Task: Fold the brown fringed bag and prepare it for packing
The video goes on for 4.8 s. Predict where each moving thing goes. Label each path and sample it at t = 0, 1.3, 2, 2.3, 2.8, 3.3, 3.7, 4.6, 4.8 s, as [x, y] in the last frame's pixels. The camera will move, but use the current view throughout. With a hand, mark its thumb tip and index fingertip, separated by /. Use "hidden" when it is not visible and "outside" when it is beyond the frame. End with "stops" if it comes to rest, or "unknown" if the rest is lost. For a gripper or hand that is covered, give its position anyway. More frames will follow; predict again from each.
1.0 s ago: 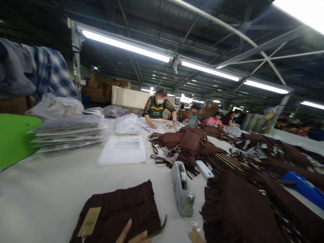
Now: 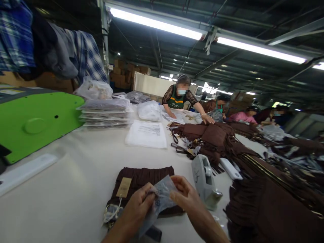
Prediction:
left hand: [158, 194]/[157, 203] [142, 148]/[147, 144] [146, 140]/[145, 140] [147, 138]/[147, 137] [147, 140]/[147, 139] [147, 135]/[147, 136] [132, 133]/[135, 135] [139, 139]/[138, 138] [143, 140]/[142, 139]
right hand: [169, 194]/[169, 186] [156, 158]/[154, 162] [153, 142]/[152, 144] [151, 141]/[151, 141] [150, 140]/[152, 140] [152, 138]/[153, 138] [164, 138]/[162, 139] [148, 139]/[150, 140] [147, 141]/[150, 142]

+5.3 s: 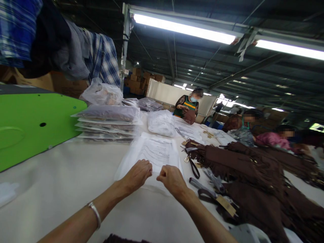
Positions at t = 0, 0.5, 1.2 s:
large clear printed packing bag: [151, 160] [150, 163] [154, 176]
left hand: [149, 173]/[149, 175] [153, 170]/[154, 173] [119, 175]/[120, 178]
right hand: [159, 177]/[161, 179] [160, 175]/[162, 176] [195, 200]/[194, 198]

